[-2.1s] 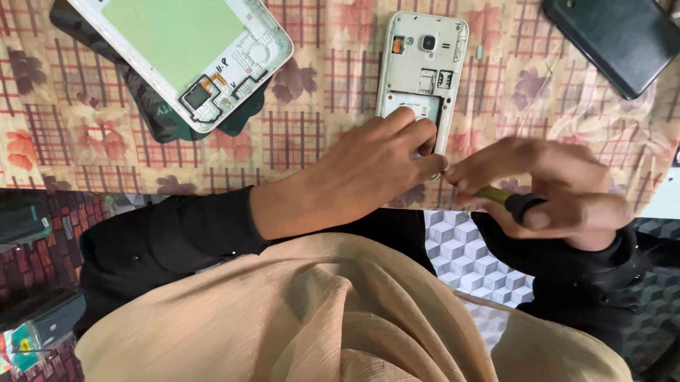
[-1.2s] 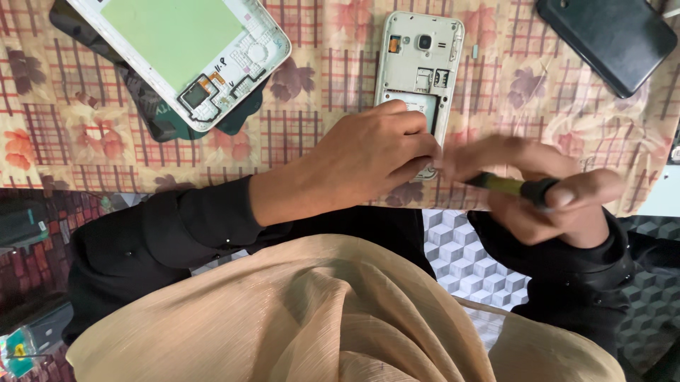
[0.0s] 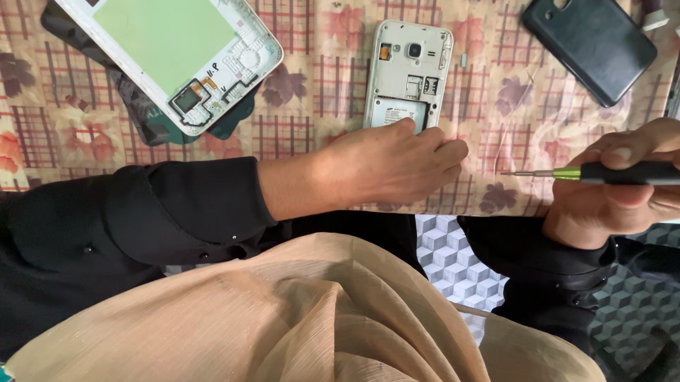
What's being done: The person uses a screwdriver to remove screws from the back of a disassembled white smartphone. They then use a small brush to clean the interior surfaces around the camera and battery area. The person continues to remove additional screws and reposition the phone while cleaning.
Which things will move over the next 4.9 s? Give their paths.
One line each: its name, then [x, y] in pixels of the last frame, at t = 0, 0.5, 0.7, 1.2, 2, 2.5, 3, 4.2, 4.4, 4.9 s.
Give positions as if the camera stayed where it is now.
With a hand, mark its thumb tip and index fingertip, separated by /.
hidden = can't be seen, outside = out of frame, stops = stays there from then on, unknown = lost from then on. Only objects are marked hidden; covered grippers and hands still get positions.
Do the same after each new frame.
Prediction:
green and black screwdriver: [622, 173] [624, 168] [623, 169] [614, 163] [542, 193] [503, 199] [503, 204] [476, 222] [490, 219] [478, 194]
left hand: [423, 163]/[416, 158] [411, 168]/[408, 155] [408, 163]/[411, 154] [351, 23]/[335, 15] [424, 108]/[436, 72] [408, 172]/[434, 140] [411, 172]/[436, 138] [425, 164]/[406, 172] [429, 169]/[426, 168] [407, 187]/[430, 170]
right hand: [628, 187]/[637, 155] [618, 181]/[648, 147] [620, 183]/[649, 149] [579, 163]/[643, 141] [500, 200]/[651, 195] [570, 216]/[485, 196] [566, 216]/[479, 197] [506, 240]/[473, 222] [531, 238]/[467, 217] [445, 205]/[504, 189]

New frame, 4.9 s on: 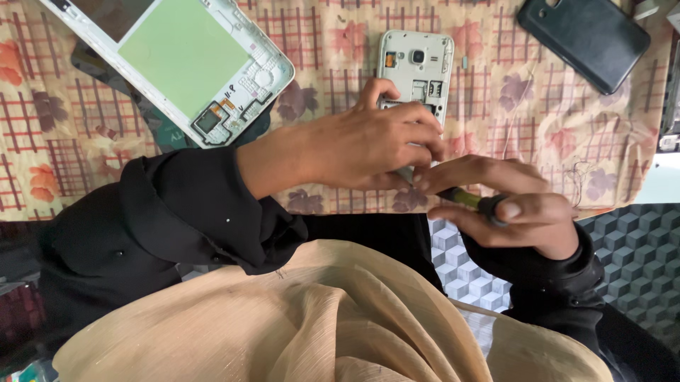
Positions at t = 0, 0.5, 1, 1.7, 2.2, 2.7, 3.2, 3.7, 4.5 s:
green and black screwdriver: [464, 198] [481, 203] [481, 204] [466, 208] [458, 207] [454, 209] [461, 205] [498, 193] [468, 216]
left hand: [404, 194]/[424, 177] [402, 197]/[412, 180] [402, 197]/[419, 178] [403, 196]/[418, 181] [411, 183]/[401, 184] [416, 186]/[414, 185] [411, 191]/[426, 180] [394, 203]/[417, 180] [399, 206]/[419, 182]
right hand: [438, 210]/[484, 193] [499, 213]/[470, 195] [523, 217]/[469, 202] [504, 207]/[444, 199] [429, 215]/[490, 206] [467, 229]/[470, 225] [440, 214]/[489, 206] [533, 199]/[481, 188] [488, 239]/[492, 229]

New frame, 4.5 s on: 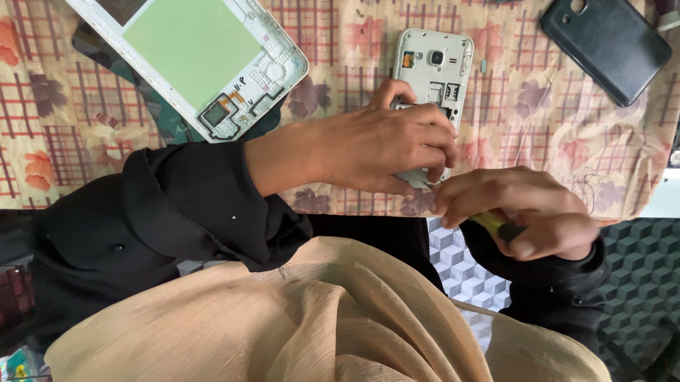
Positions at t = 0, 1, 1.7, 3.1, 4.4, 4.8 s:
green and black screwdriver: [486, 220] [479, 206] [474, 221] [604, 149] [581, 109] [571, 124]
left hand: [409, 205]/[430, 182] [421, 188]/[430, 181] [422, 190]/[434, 182] [438, 192]/[431, 174] [355, 18]/[354, 6] [343, 1]/[325, 5]
right hand: [504, 244]/[511, 233] [439, 211]/[501, 205] [506, 242]/[512, 236] [537, 152]/outside [515, 111]/[661, 105] [516, 127]/[640, 135]

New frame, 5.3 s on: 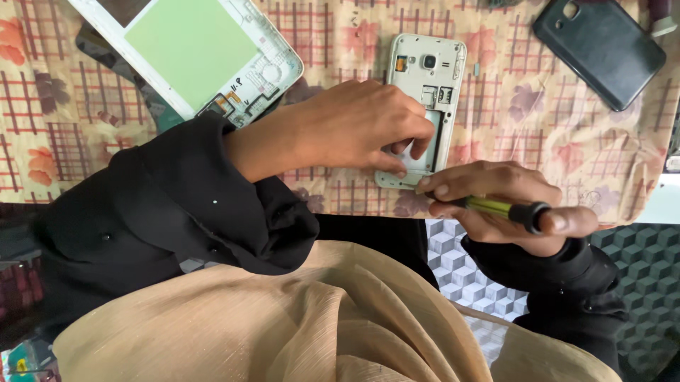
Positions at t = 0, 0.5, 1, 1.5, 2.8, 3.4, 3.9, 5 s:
green and black screwdriver: [484, 205] [480, 204] [447, 202] [452, 206] [441, 205] [436, 212] [440, 216] [436, 213]
left hand: [401, 175]/[406, 153] [399, 175]/[392, 161] [396, 171]/[392, 166] [398, 171]/[392, 167] [399, 167]/[395, 163] [404, 175]/[404, 171] [392, 179]/[395, 175] [407, 195]/[406, 188]
right hand: [509, 216]/[459, 197] [482, 218]/[465, 201] [416, 215]/[460, 209] [455, 215]/[473, 223] [426, 217]/[462, 217] [426, 238]/[458, 223] [403, 233]/[444, 224] [411, 229]/[457, 233]

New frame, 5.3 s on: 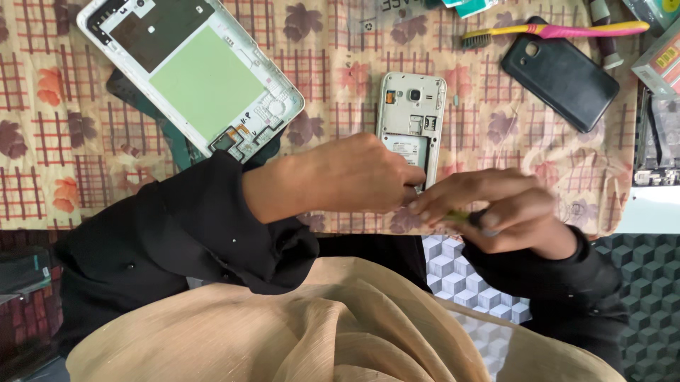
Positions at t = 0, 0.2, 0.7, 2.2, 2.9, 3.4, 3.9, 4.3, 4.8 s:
green and black screwdriver: [455, 215] [549, 148] [509, 70] [480, 76] [498, 114] [445, 187] [437, 189] [426, 192] [422, 194]
left hand: [383, 192]/[378, 189] [384, 190]/[382, 191] [406, 212]/[404, 210] [379, 201]/[404, 186] [377, 183]/[381, 157] [381, 193]/[384, 183] [379, 193]/[382, 188] [379, 192]/[383, 186] [380, 192]/[383, 180]
right hand: [446, 225]/[478, 216] [519, 164]/[579, 103] [471, 98]/[553, 35] [452, 95]/[522, 42] [463, 138]/[511, 84] [439, 204]/[483, 174] [428, 211]/[455, 190] [435, 203]/[447, 194] [431, 204]/[442, 193]

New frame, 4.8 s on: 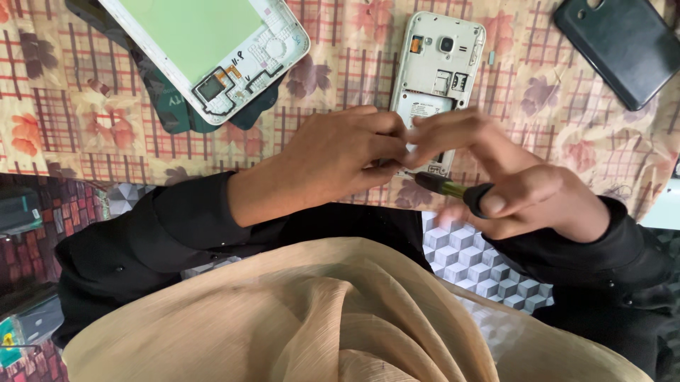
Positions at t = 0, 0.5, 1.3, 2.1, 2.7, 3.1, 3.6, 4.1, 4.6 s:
green and black screwdriver: [450, 189] [443, 205] [454, 189] [460, 179] [621, 71] [588, 19] [588, 48] [587, 50] [574, 56]
left hand: [396, 172]/[402, 159] [400, 174]/[402, 164] [399, 182]/[399, 165] [398, 179]/[397, 143] [399, 187]/[404, 152] [423, 102]/[432, 34] stops
right hand: [456, 199]/[478, 197] [462, 236]/[456, 227] [430, 223]/[456, 213] [450, 188]/[499, 187] [563, 83]/[616, 52] [517, 44]/outside [527, 63]/outside [523, 66]/[679, 10] [519, 68]/[663, 40]

